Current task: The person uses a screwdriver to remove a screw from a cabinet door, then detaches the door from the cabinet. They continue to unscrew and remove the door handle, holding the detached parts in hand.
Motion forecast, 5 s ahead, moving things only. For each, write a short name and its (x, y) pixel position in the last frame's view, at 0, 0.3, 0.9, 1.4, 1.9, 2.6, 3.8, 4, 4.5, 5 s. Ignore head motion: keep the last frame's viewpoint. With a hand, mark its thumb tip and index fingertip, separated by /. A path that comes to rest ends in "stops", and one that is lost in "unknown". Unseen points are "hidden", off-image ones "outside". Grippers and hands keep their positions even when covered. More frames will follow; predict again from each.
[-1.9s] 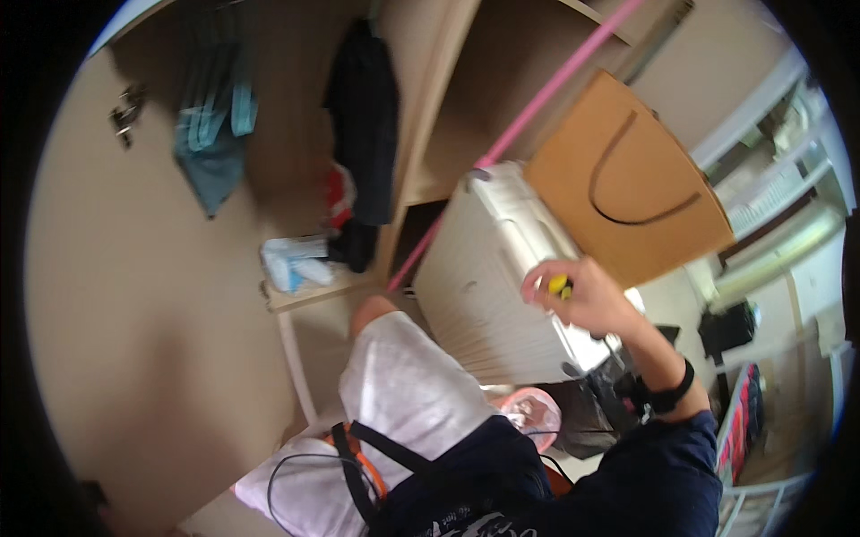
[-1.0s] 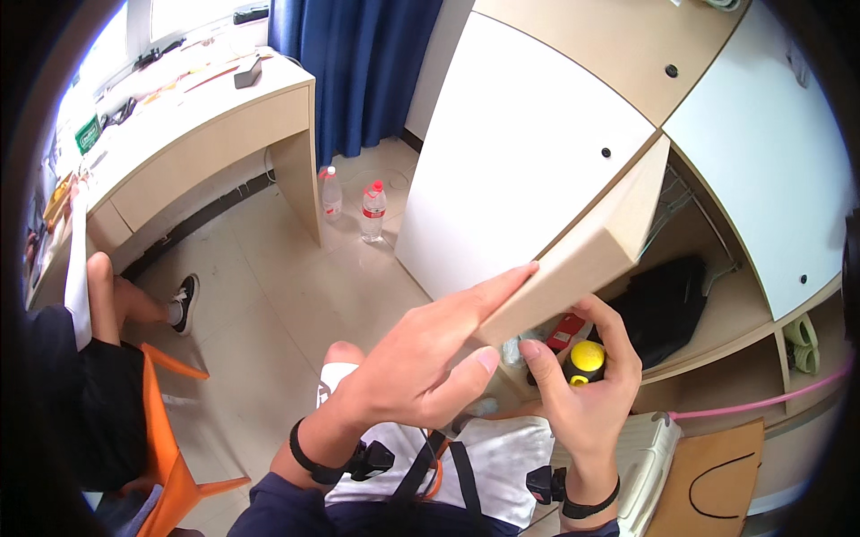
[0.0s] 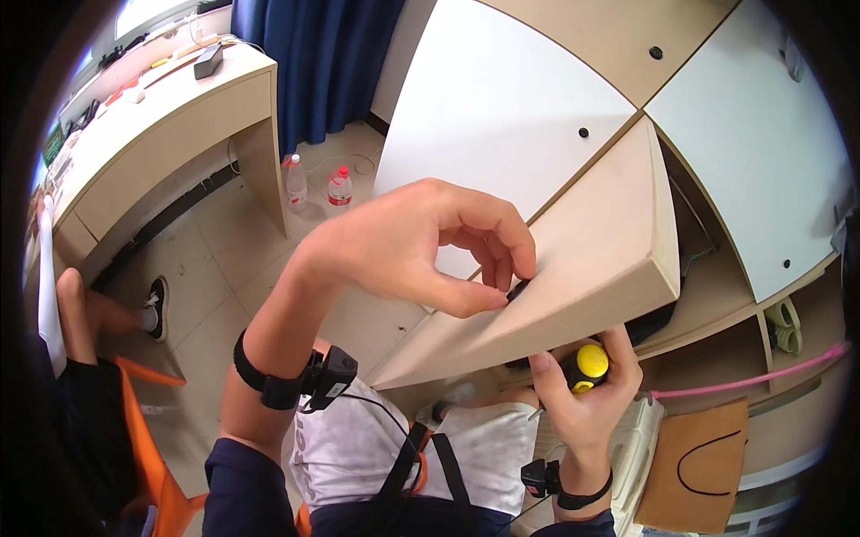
black and yellow screwdriver: (587, 367) (589, 379) (559, 428) (561, 402) (521, 398) (516, 396) (502, 413) (506, 417) (487, 454) (477, 481)
light wood cabinet door: (578, 268) (559, 266) (439, 210) (399, 185) stops
black square lock body: hidden (560, 340) (599, 377) (565, 360) (508, 337) (498, 349) (519, 372) (520, 379) (497, 422) (459, 453)
small black lock ring: (517, 289) (505, 281) (320, 315) (177, 337) (623, 474) (636, 466) hidden hidden hidden hidden
orange plastic chair: hidden hidden hidden hidden hidden hidden (395, 423) (381, 410) (375, 460) (403, 477)
left hand: (485, 305)/(524, 271) (480, 290)/(513, 265) (399, 238)/(440, 202) (206, 473)/(171, 425) (617, 478)/(628, 472) (630, 463)/(643, 455) (407, 442)/(397, 431) (412, 457)/(395, 444) (397, 494)/(386, 484) (399, 462)/(401, 445)
right hand: (529, 355)/(569, 308) (537, 374)/(577, 321) (611, 395)/(576, 349) (574, 374)/(564, 341) (543, 367)/(533, 349) (531, 377)/(522, 365) (523, 379)/(517, 379) (524, 387)/(515, 375) (504, 429)/(495, 424) (459, 469)/(464, 446)

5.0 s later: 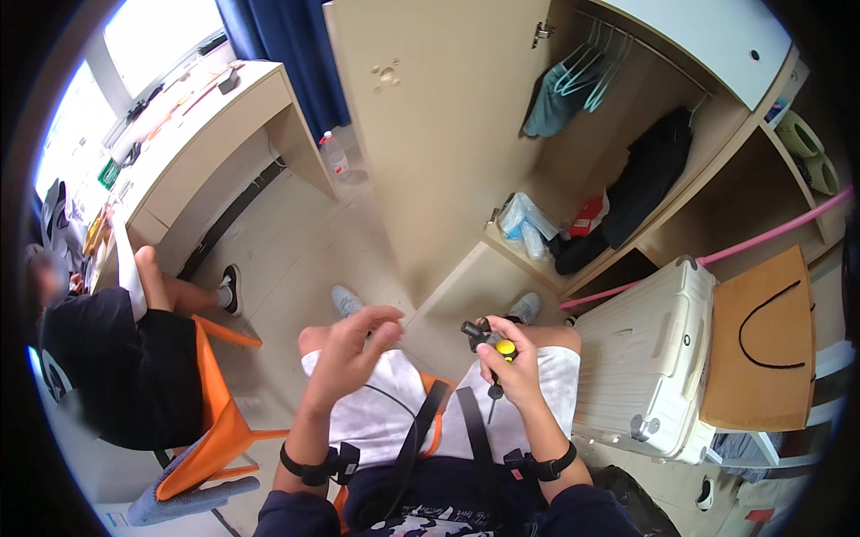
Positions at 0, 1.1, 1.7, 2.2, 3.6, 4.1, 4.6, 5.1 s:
black and yellow screwdriver: (501, 362) (512, 348) (511, 327) (466, 340) (475, 342) (470, 346) stops
black square lock body: (477, 333) (433, 288) (437, 292) (439, 294) (433, 295) (426, 295) (419, 287) (426, 289)
left hand: (398, 333)/(401, 316) (430, 299)/(431, 292) (433, 302)/(436, 290) (435, 303)/(438, 292) (434, 304)/(428, 297) (423, 290)/(420, 291) (427, 296)/(414, 290) (432, 302)/(419, 293)
right hand: (478, 349)/(481, 323) (523, 316)/(520, 322) (526, 332)/(511, 331) (467, 355)/(468, 341) (480, 349)/(474, 346) (474, 355)/(471, 349) stops

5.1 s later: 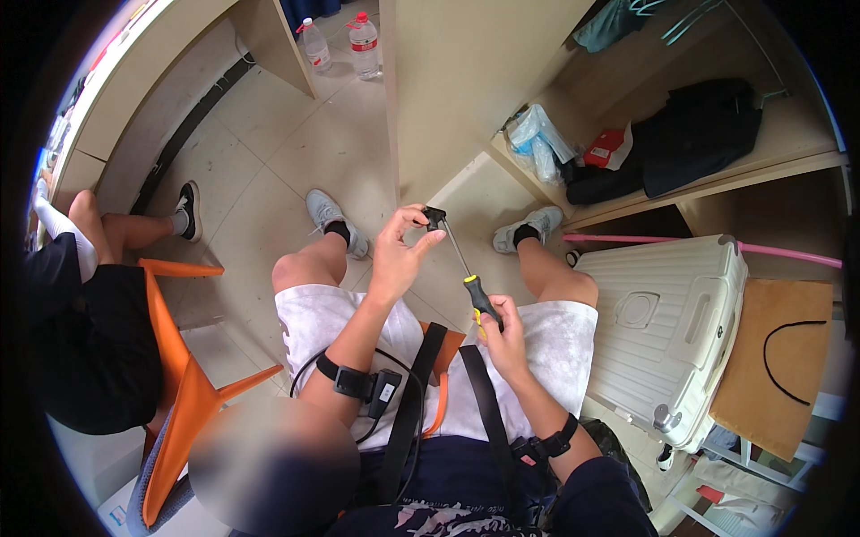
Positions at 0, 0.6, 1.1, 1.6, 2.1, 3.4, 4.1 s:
black and yellow screwdriver: (480, 298) (501, 294) (486, 296) (480, 298) stops
left hand: (441, 236)/(425, 223) (432, 229)/(420, 204) (440, 234)/(429, 212) (441, 237)/(432, 209) (432, 231)/(439, 212) (415, 217)/(429, 212) (430, 226)/(418, 197)
right hand: (481, 314)/(484, 305) (505, 308)/(502, 300) (488, 314)/(492, 302) (479, 312)/(484, 303) (478, 312)/(479, 310) (473, 312)/(471, 307) (474, 310)/(472, 308)

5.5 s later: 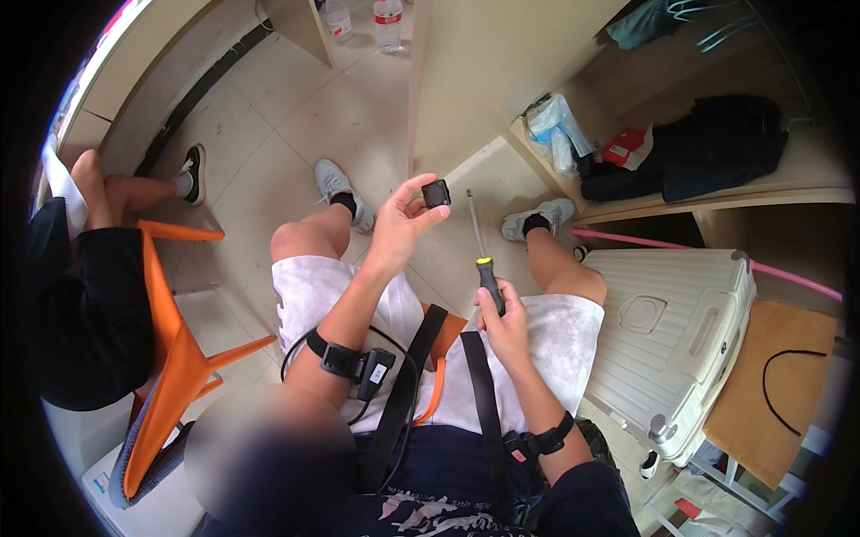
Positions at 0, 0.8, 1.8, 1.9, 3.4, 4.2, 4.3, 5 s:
black and yellow screwdriver: (488, 281) (477, 285) (473, 286) (476, 285) (495, 289) (500, 267) (492, 262) (502, 255)
black square lock body: (435, 193) (449, 208) (429, 193) (428, 192) (466, 238) (471, 265) (475, 260) (680, 431)
left hand: (443, 206)/(438, 182) (432, 193)/(460, 210) (413, 187)/(436, 180) (412, 186)/(434, 180) (463, 246)/(472, 225) (472, 287)/(477, 259) (474, 272)/(481, 241) (667, 437)/(685, 427)
right hand: (481, 290)/(482, 290) (471, 297)/(476, 290) (469, 296)/(472, 293) (471, 295)/(473, 292) (479, 291)/(491, 290) (488, 271)/(478, 269) (488, 262)/(474, 263) (500, 249)/(480, 262)

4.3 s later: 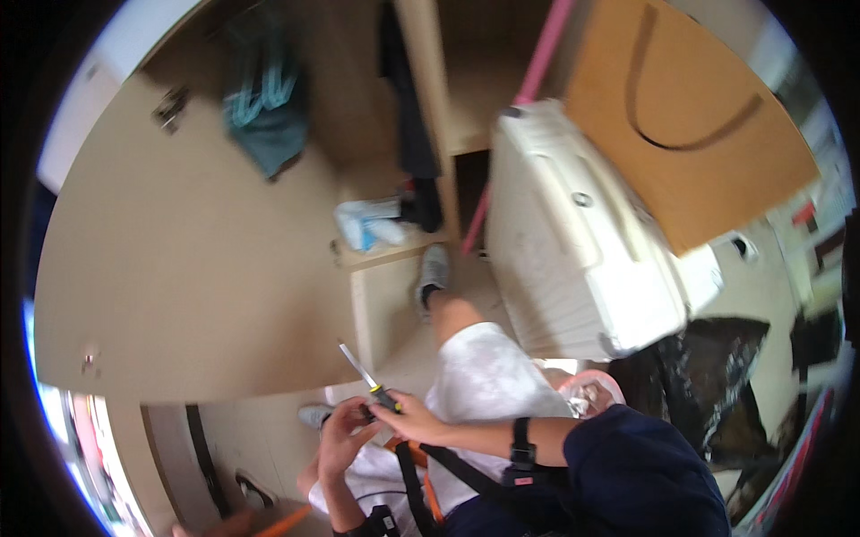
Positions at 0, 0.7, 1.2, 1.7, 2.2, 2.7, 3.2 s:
black and yellow screwdriver: (383, 397) (390, 381) (358, 348) (380, 329) (628, 241) (647, 187) (655, 211)
black square lock body: (365, 413) (662, 310) stops
small black lock ring: (582, 199) (582, 199) (582, 199) (598, 207) (381, 404) (339, 462) (359, 461)
left hand: (375, 418)/(361, 398) (658, 329)/(661, 302) (596, 225)/(585, 203) (596, 219)/(587, 202) (380, 406)/(361, 394) (341, 464)/(328, 459) (361, 469)/(350, 456)
right hand: (375, 403)/(378, 407) (379, 384)/(385, 399) (368, 398)/(372, 404) (387, 403)/(386, 393) (632, 280)/(639, 214) (650, 223)/(656, 184) (653, 232)/(659, 196)

